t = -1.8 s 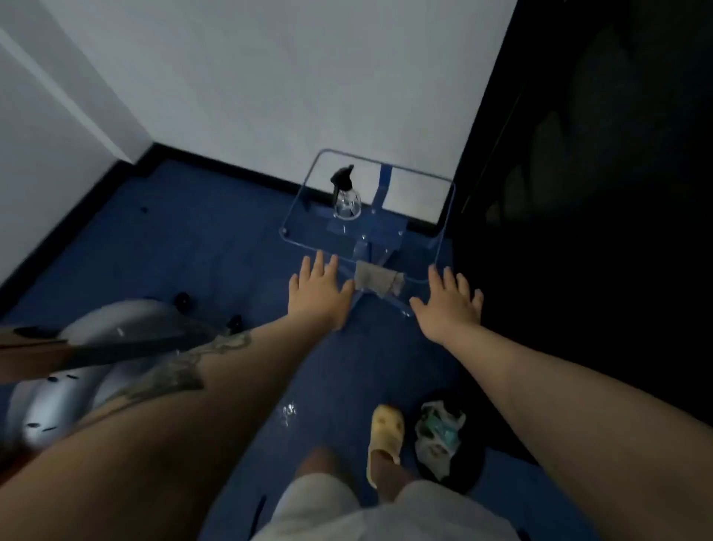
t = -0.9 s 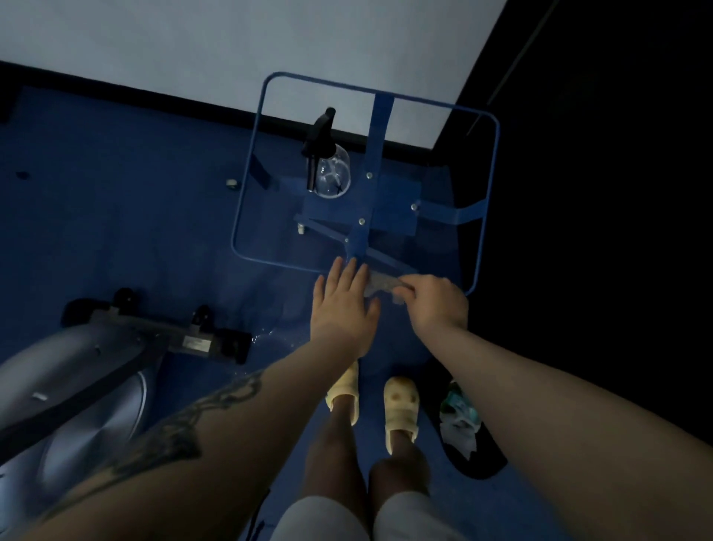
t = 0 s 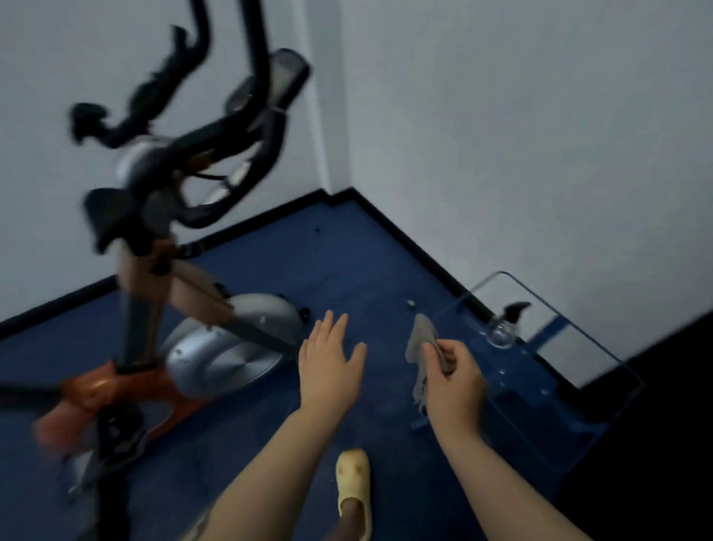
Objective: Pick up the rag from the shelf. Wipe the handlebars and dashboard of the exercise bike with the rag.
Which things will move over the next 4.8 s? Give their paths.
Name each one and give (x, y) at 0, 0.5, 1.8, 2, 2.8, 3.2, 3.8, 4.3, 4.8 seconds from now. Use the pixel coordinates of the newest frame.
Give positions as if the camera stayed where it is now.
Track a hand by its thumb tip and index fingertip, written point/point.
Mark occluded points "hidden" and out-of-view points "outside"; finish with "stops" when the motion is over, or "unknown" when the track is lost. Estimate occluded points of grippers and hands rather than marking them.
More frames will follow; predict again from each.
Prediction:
gray cloth rag: (421, 344) (113, 366) (113, 201) (120, 199) (128, 207) (80, 201) (101, 221) (112, 222) (114, 210)
left hand: (361, 340)/(343, 310) (49, 400)/(29, 372) (58, 207)/(74, 191) (68, 202)/(86, 183) (63, 194)/(81, 192) (55, 191)/(65, 186) (63, 196)/(74, 193) (63, 190)/(80, 187) (105, 169)/(124, 160)
right hand: (429, 344)/(430, 348) (111, 338)/(116, 339) (85, 221)/(96, 196) (93, 223)/(106, 204) (101, 232)/(94, 208) (75, 179)/(69, 166) (87, 235)/(80, 226) (107, 243)/(96, 232) (101, 175)/(112, 182)

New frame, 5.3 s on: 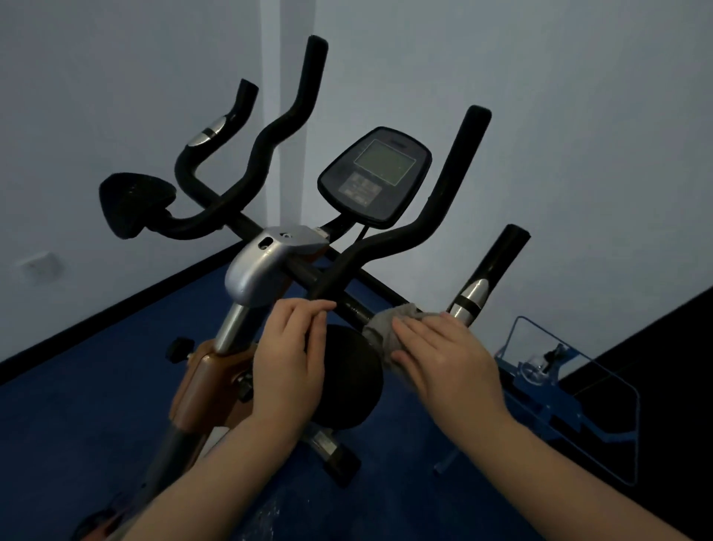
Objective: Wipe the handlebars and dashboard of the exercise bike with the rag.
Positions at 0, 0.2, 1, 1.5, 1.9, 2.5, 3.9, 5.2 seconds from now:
gray cloth rag: (387, 331) (351, 304) (359, 317) (432, 317) (469, 291) (508, 220) (399, 301) (325, 268)
left hand: (320, 314)/(331, 302) (319, 313)/(330, 306) (333, 313)/(336, 299) (410, 297)/(399, 306) (411, 300)/(401, 306) (410, 292)/(396, 300) (308, 305)/(314, 297) (320, 311)/(303, 301)
right hand: (399, 356)/(399, 329) (357, 314)/(373, 315) (371, 332)/(368, 303) (419, 327)/(424, 323) (472, 262)/(477, 262) (544, 219)/(521, 219) (388, 290)/(375, 272) (330, 265)/(310, 269)

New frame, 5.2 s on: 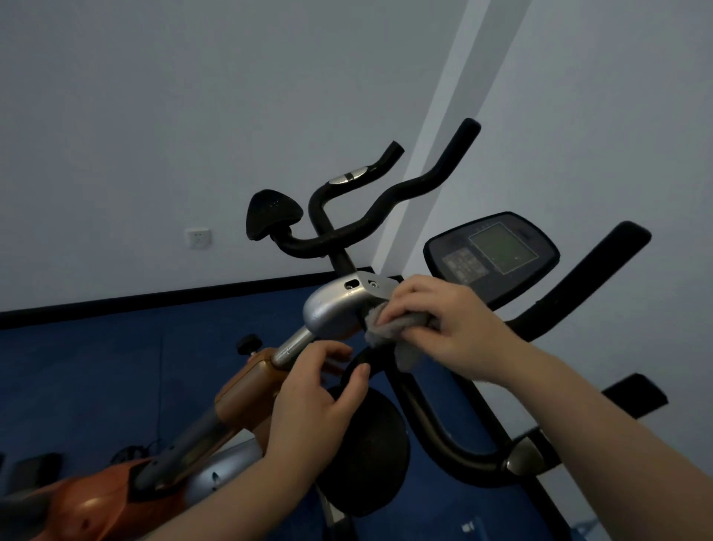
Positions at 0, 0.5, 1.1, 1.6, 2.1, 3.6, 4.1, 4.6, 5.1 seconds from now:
gray cloth rag: (392, 330) (368, 361) (439, 319) (545, 307) (536, 327) (591, 288) (630, 246) (610, 252) (555, 306)
left hand: (370, 371)/(359, 353) (372, 384)/(360, 363) (376, 358)/(377, 345) (448, 321)/(460, 308) (449, 323)/(465, 310) (504, 286)/(507, 302) (506, 308)/(504, 323) stops
right hand: (398, 329)/(378, 326) (372, 368)/(366, 362) (442, 343)/(433, 328) (547, 306)/(557, 297) (538, 306)/(545, 295) (597, 266)/(593, 245) (658, 217)/(667, 198) (658, 232)/(684, 219) (571, 313)/(568, 308)

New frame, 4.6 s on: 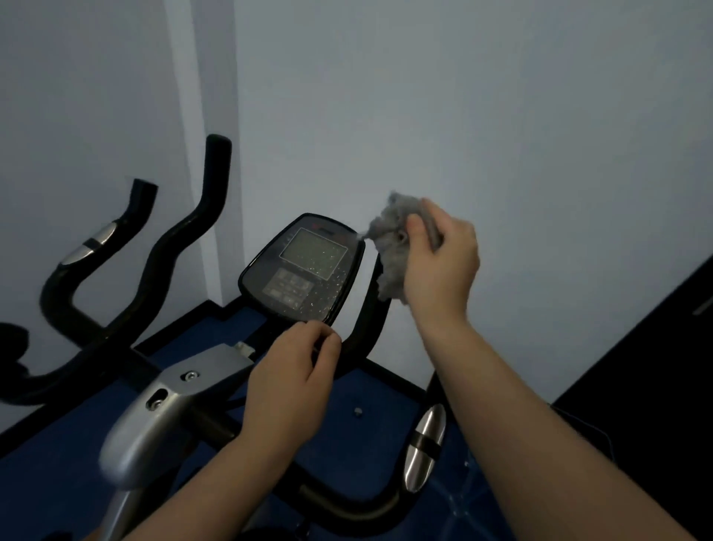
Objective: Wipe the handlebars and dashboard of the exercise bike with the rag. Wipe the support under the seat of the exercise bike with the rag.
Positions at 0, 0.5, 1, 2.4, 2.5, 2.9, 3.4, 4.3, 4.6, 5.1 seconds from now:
gray cloth rag: (394, 240) (378, 303) (358, 324) (222, 465) (212, 485) outside hidden hidden hidden hidden
left hand: (336, 336)/(344, 345) (335, 331)/(343, 345) (259, 419)/(270, 390) outside/(202, 505) outside outside unknown
right hand: (418, 212)/(429, 192) (391, 306)/(387, 298) (358, 331)/(355, 315) outside outside outside unknown

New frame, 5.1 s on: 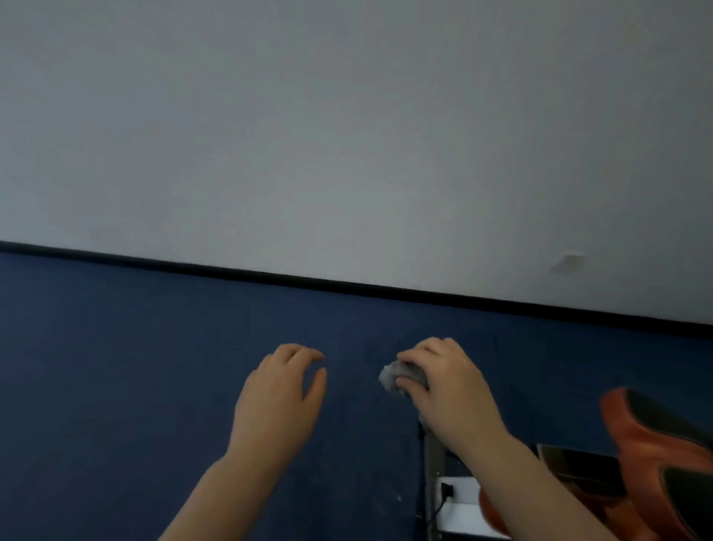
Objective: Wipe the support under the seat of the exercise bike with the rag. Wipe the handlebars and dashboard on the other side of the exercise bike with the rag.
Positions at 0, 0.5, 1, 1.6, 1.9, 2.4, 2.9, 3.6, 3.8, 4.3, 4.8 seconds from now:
gray cloth rag: (400, 376) (445, 274) (542, 210) (625, 188) (685, 228) outside outside outside outside outside outside
left hand: (321, 366)/(323, 352) (396, 263)/(400, 259) (487, 182)/(491, 184) (589, 158)/(595, 163) (652, 185)/(661, 191) outside outside outside outside outside outside
right hand: (398, 375)/(396, 359) (445, 273)/(449, 261) (542, 209)/(547, 202) (628, 186)/(638, 182) (684, 225)/(702, 226) outside outside outside outside outside outside

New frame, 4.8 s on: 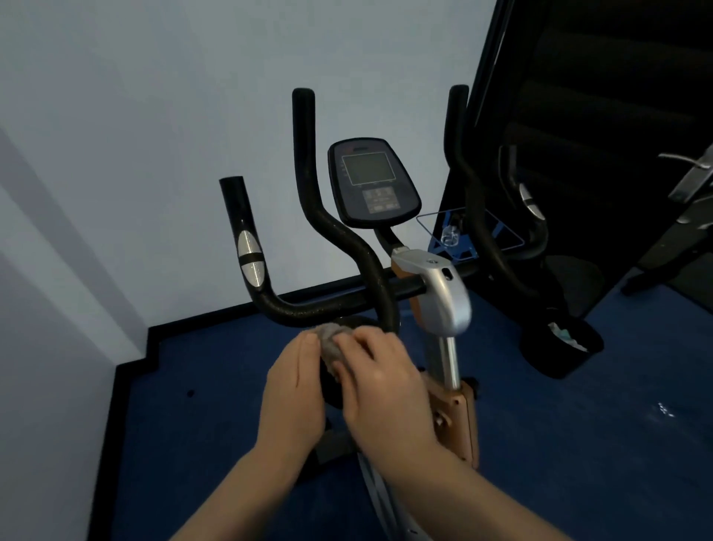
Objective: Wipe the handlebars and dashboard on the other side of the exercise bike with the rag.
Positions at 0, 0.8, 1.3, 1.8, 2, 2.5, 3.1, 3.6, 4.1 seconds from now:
gray cloth rag: (332, 341) (377, 300) (373, 272) (365, 263) (346, 244) (318, 204) (305, 179) (303, 115) (308, 122)
left hand: (311, 337)/(344, 344) (350, 295)/(352, 281) (361, 304)/(357, 293) (257, 199)/(257, 179) (253, 185)/(246, 167) (254, 184)/(248, 172) stops
right hand: (339, 365)/(333, 343) (373, 310)/(374, 288) (365, 272)/(366, 255) (362, 261)/(361, 243) (331, 238)/(331, 224) (306, 186)/(303, 173) (304, 162)/(300, 150) (295, 86)/(285, 67) (317, 103)/(316, 88)

